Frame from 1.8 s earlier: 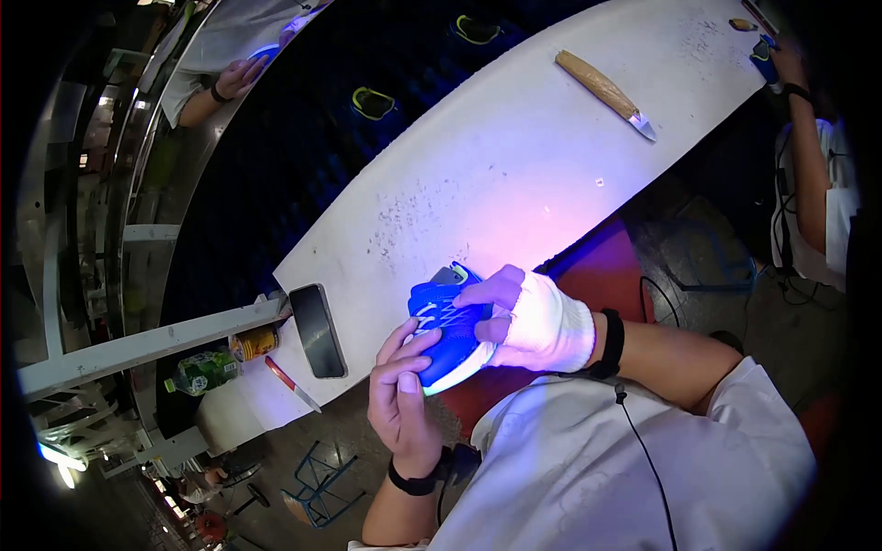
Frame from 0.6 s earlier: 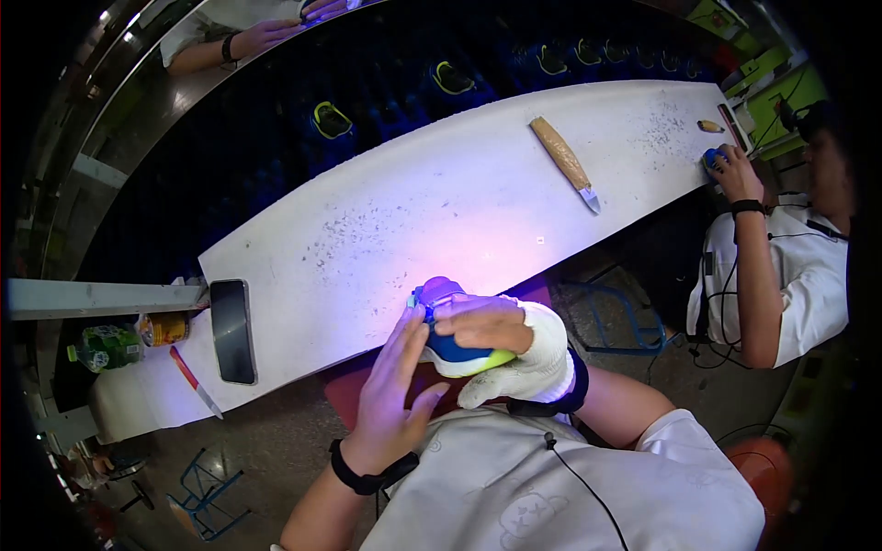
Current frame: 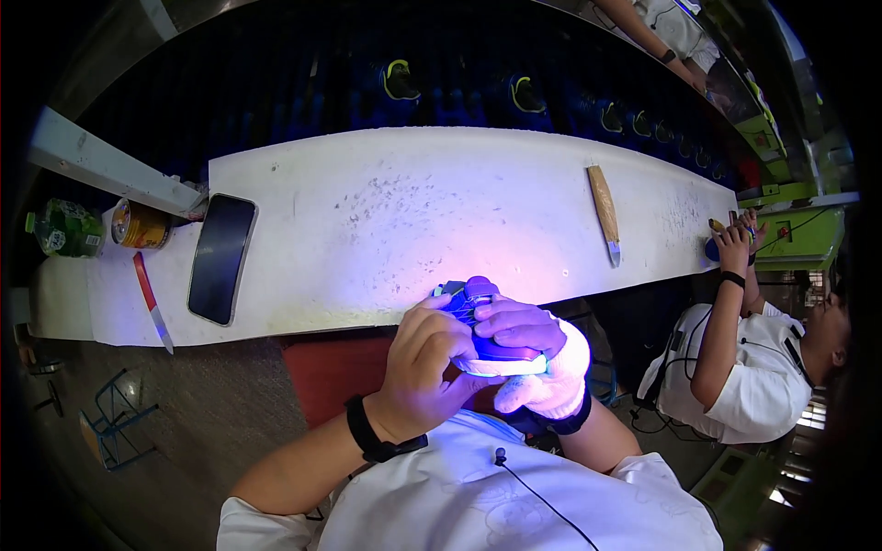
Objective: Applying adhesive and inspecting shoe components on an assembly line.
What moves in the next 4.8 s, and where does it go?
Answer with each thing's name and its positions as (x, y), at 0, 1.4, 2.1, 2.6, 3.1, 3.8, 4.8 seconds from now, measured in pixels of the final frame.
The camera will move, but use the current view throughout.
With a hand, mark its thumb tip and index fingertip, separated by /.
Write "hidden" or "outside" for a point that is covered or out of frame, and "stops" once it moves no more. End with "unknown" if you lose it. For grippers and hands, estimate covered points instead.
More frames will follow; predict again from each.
blue sneaker upper: (475, 324) (424, 247) (558, 329) (424, 321) hidden hidden hidden
white and lime shoe sole: (496, 365) (460, 241) (548, 317) (437, 348) hidden hidden hidden
blue sneaker upper: (400, 80) (400, 80) (400, 80) (400, 80) (400, 80) (319, 107) (388, 224)
left hand: (484, 369)/(471, 356) (450, 282)/(398, 243) (485, 338)/(473, 301) (407, 354)/(383, 296) (398, 351)/(371, 277) (334, 98)/(296, 87) (389, 274)/(383, 220)
right hand: (486, 406)/(501, 339) (445, 171)/(434, 191) (512, 300)/(480, 262) (421, 348)/(445, 264) unknown

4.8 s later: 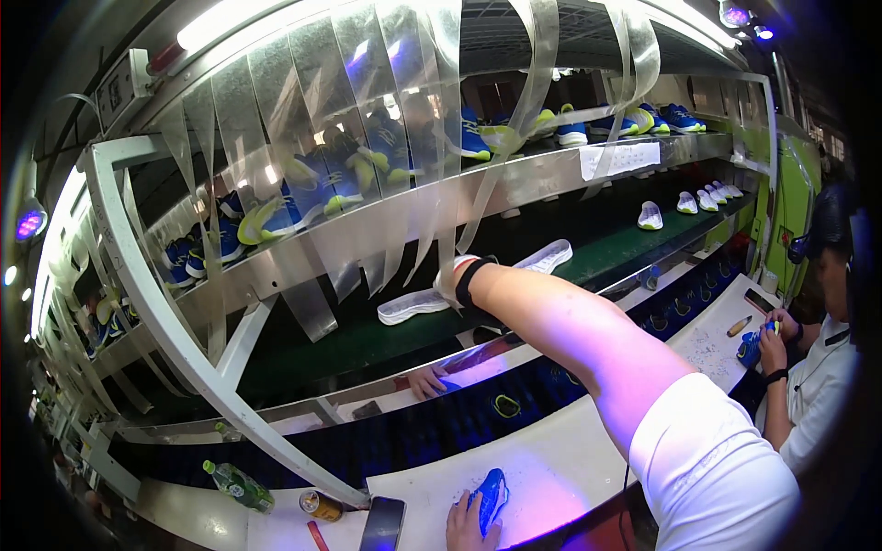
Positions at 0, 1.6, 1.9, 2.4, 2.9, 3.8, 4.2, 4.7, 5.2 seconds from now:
blue sneaker upper: (489, 499) (545, 503) (538, 509) (538, 511) (555, 497) (495, 527) (548, 503) (520, 520) (550, 505)
white and lime shoe sole: (416, 304) (548, 529) (540, 535) (542, 548) (524, 549) outside (555, 546) (558, 544) (576, 532)
left hand: (493, 523)/(481, 496) (527, 533)/(521, 526) (533, 547)/(522, 538) outside (504, 546)/(509, 542) outside/(455, 544) outside/(532, 529) outside/(539, 547) (569, 549)/(551, 535)
right hand: (461, 292)/(457, 290) (550, 528)/(556, 524) (551, 537)/(555, 529) outside/(556, 543) outside/(534, 541) outside outside/(547, 536) outside/(546, 524) (587, 532)/(583, 510)

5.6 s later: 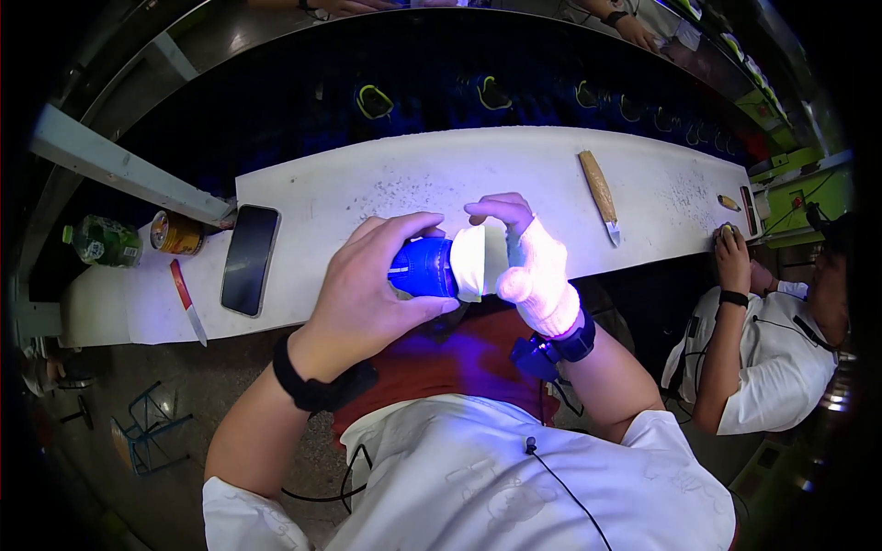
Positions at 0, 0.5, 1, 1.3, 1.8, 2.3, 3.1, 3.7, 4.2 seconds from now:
blue sneaker upper: (422, 267) (410, 229) (494, 253) (468, 311) (475, 230) hidden hidden hidden hidden
white and lime shoe sole: (470, 263) (448, 224) (507, 237) (488, 318) (479, 287) hidden hidden hidden hidden
blue sneaker upper: (373, 101) (373, 101) (373, 101) (373, 101) (373, 101) (328, 126) (406, 248) (402, 235) (409, 240)
left hand: (451, 307)/(436, 224) (442, 262)/(402, 231) (500, 298)/(455, 228) (460, 332)/(460, 276) (420, 328)/(350, 218) (337, 117)/(291, 122) (399, 239)/(407, 250) (405, 276)/(392, 232) (394, 263)/(371, 218)
right hand: (484, 258)/(482, 200) (430, 160)/(421, 176) (517, 190)/(460, 193) (498, 325)/(462, 253) (522, 229)/(526, 172) unknown

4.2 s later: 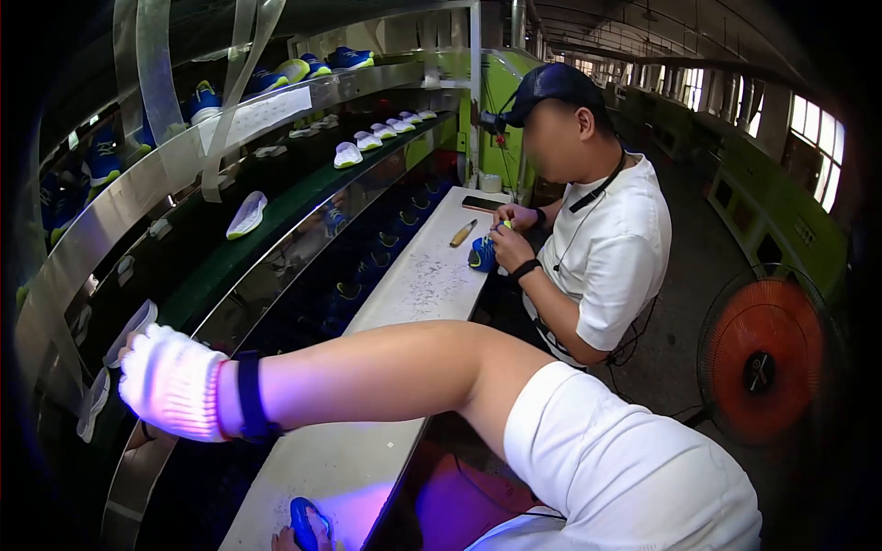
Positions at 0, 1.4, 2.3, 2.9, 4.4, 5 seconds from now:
blue sneaker upper: (309, 523) (324, 531) (326, 539) outside (355, 510) (319, 523)
white and lime shoe sole: (132, 333) (345, 545) outside outside (378, 523) (332, 504)
left hand: (321, 538)/(288, 526) outside outside outside (406, 523)/(378, 526) (357, 529)/(309, 497)
right hand: (157, 399)/(147, 379) (362, 544)/(362, 526) outside/(368, 541) outside/(362, 545) (409, 537)/(386, 512) (331, 495)/(317, 476)

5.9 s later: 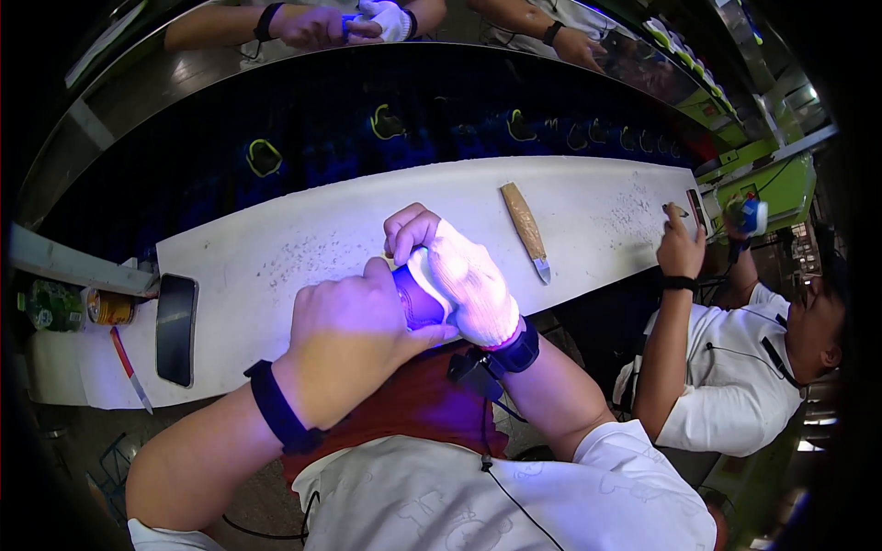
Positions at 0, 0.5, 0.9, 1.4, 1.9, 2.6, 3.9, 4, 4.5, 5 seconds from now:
blue sneaker upper: (416, 296) (387, 342) (375, 335) hidden hidden hidden hidden hidden hidden hidden
white and lime shoe sole: (430, 282) (393, 377) (386, 379) hidden hidden hidden hidden hidden hidden hidden
blue sneaker upper: (263, 157) (263, 157) (263, 157) (249, 180) (215, 183) (322, 303) (369, 338) (383, 339) (375, 354) (363, 357)
white and lime shoe sole: hidden hidden hidden hidden hidden outside (405, 385) (403, 392) (392, 404) (369, 407)
left hand: (444, 336)/(378, 295) (400, 426)/(378, 338) (301, 339)/(282, 270) (284, 166)/(229, 169) (219, 183)/(212, 183) (307, 335)/(273, 292) (386, 369)/(363, 349) (382, 377)/(360, 368) (392, 420)/(354, 405) (344, 414)/(325, 389)
right hand: (439, 253)/(391, 262) (412, 392)/(410, 308) (421, 349)/(412, 290) unknown

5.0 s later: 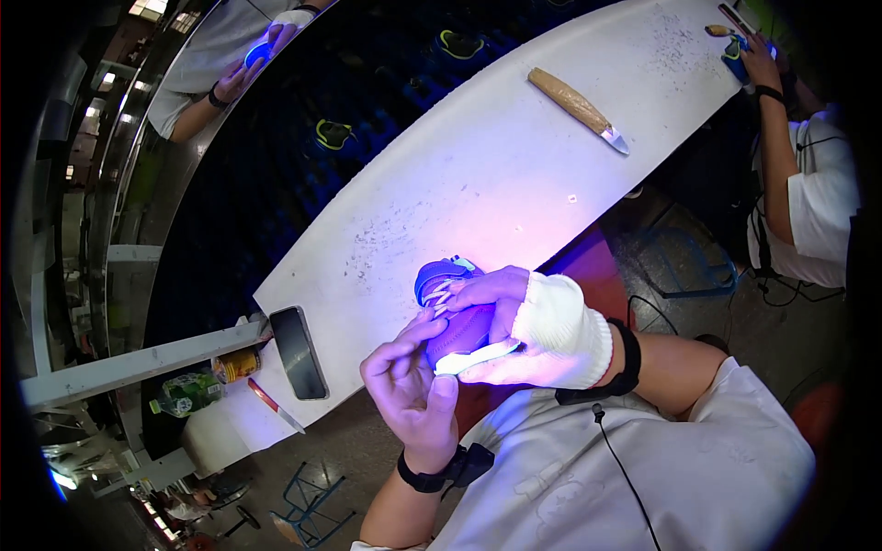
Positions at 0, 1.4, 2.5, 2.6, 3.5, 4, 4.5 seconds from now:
blue sneaker upper: (453, 310) (441, 338) (530, 260) (524, 257) (411, 255) (512, 261) (447, 310)
white and lime shoe sole: (475, 358) (460, 385) (554, 293) (548, 284) (444, 227) (524, 243) (479, 344)
left hand: (445, 373)/(424, 354) (448, 381)/(401, 332) (525, 318)/(493, 288) (517, 320)/(484, 285) (457, 266)/(400, 256) (524, 274)/(478, 270) (493, 371)/(436, 300)
right hand: (473, 380)/(505, 339) (470, 357)/(476, 337) (576, 282)/(572, 238) (577, 266)/(576, 230) (373, 215)/(375, 220) (505, 182)/(446, 211) (477, 347)/(448, 271)

